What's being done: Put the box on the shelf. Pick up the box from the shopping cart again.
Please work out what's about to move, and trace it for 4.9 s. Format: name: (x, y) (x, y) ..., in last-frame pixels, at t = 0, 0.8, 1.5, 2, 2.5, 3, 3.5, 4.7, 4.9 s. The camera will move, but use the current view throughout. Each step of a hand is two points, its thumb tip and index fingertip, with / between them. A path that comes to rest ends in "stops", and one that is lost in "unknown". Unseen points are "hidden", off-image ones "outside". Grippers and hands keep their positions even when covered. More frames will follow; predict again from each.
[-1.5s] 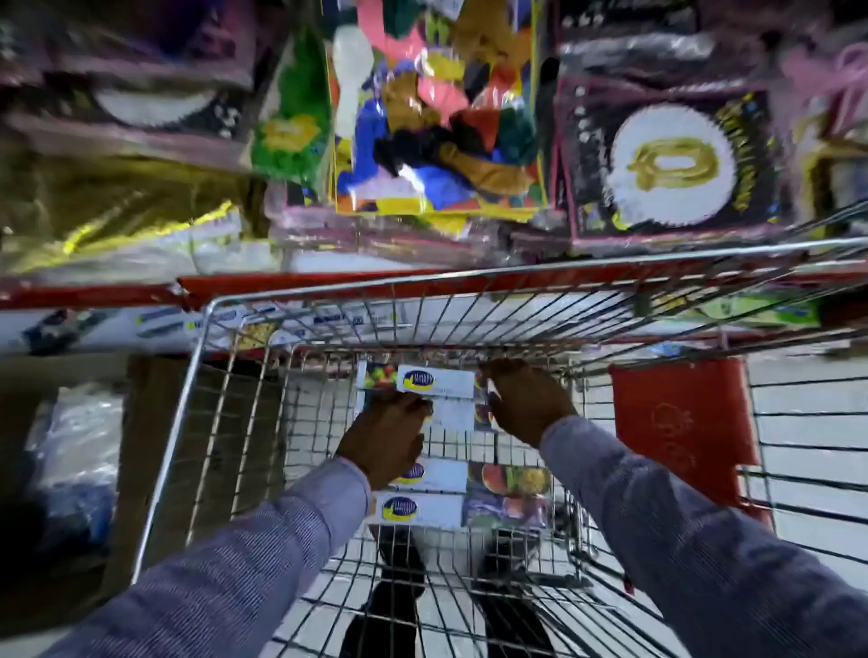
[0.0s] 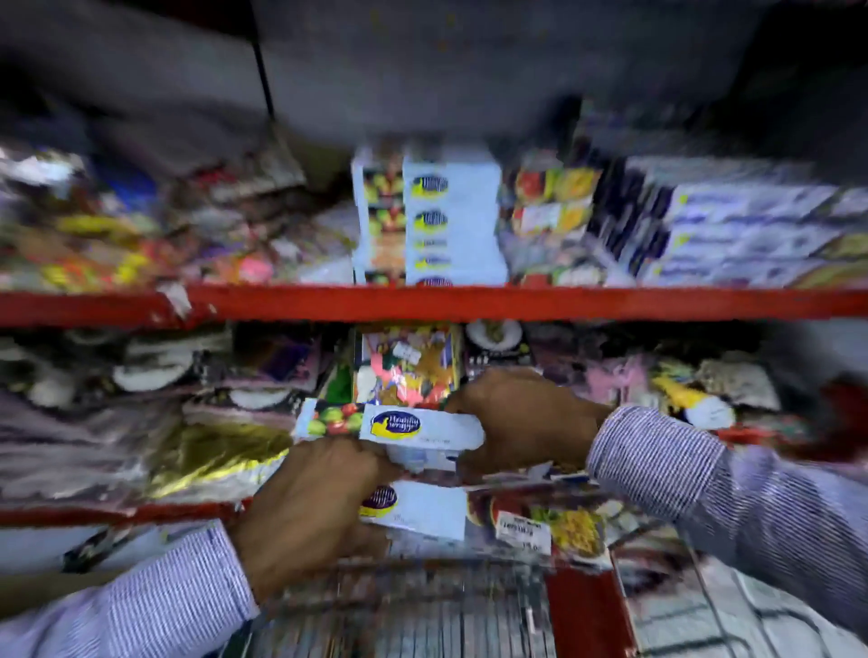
light blue food wrap box: (414, 429) (488, 173) (473, 185) (477, 169) (482, 149) stops
light blue food wrap box: (454, 514) (511, 263) (457, 273) (478, 238) (479, 242) (480, 241) (475, 241) hidden hidden
left hand: (394, 555)/(410, 473) (444, 285)/(444, 221) (435, 290)/(435, 243) (457, 251)/(452, 206) (458, 248)/(455, 230) (453, 248)/(451, 229) (449, 282)/(451, 218) outside outside
right hand: (451, 470)/(448, 422) (509, 208)/(506, 180) (488, 233)/(479, 209) (515, 195)/(510, 204) (508, 236)/(508, 220) (503, 229)/(508, 227) (494, 266)/(507, 211) outside outside

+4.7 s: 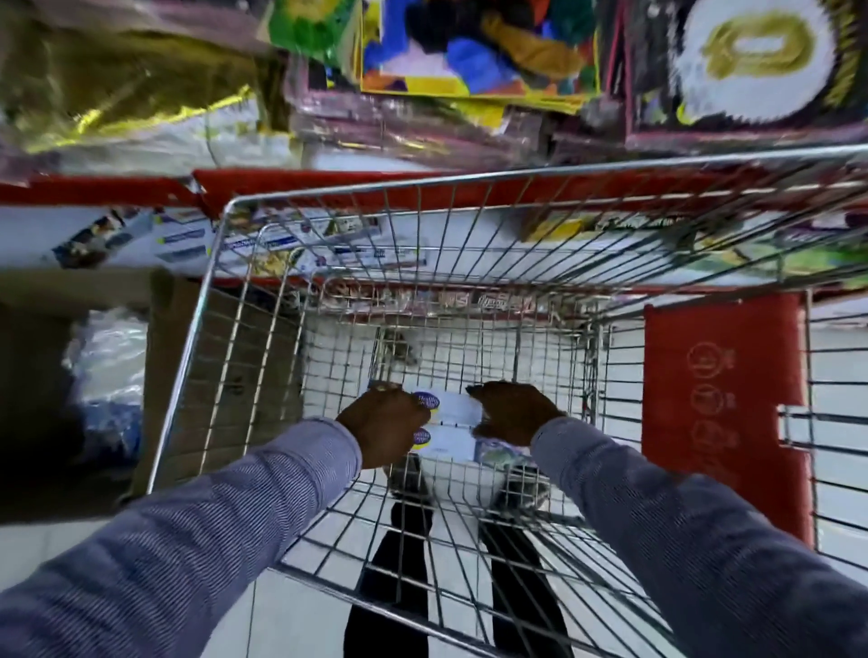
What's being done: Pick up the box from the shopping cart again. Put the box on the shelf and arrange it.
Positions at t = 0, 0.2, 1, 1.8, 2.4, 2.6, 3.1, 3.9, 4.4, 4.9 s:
light blue food wrap box: (461, 408) (453, 400) (519, 243) hidden hidden hidden hidden hidden hidden hidden
light blue cling film box with purple end: (458, 445) (454, 447) (473, 393) hidden hidden hidden hidden hidden hidden hidden
left hand: (416, 428)/(415, 430) (398, 453)/(404, 445) (423, 440)/(449, 370) unknown
right hand: (474, 427)/(474, 385) (480, 415)/(474, 385) (570, 305)/(570, 214) unknown

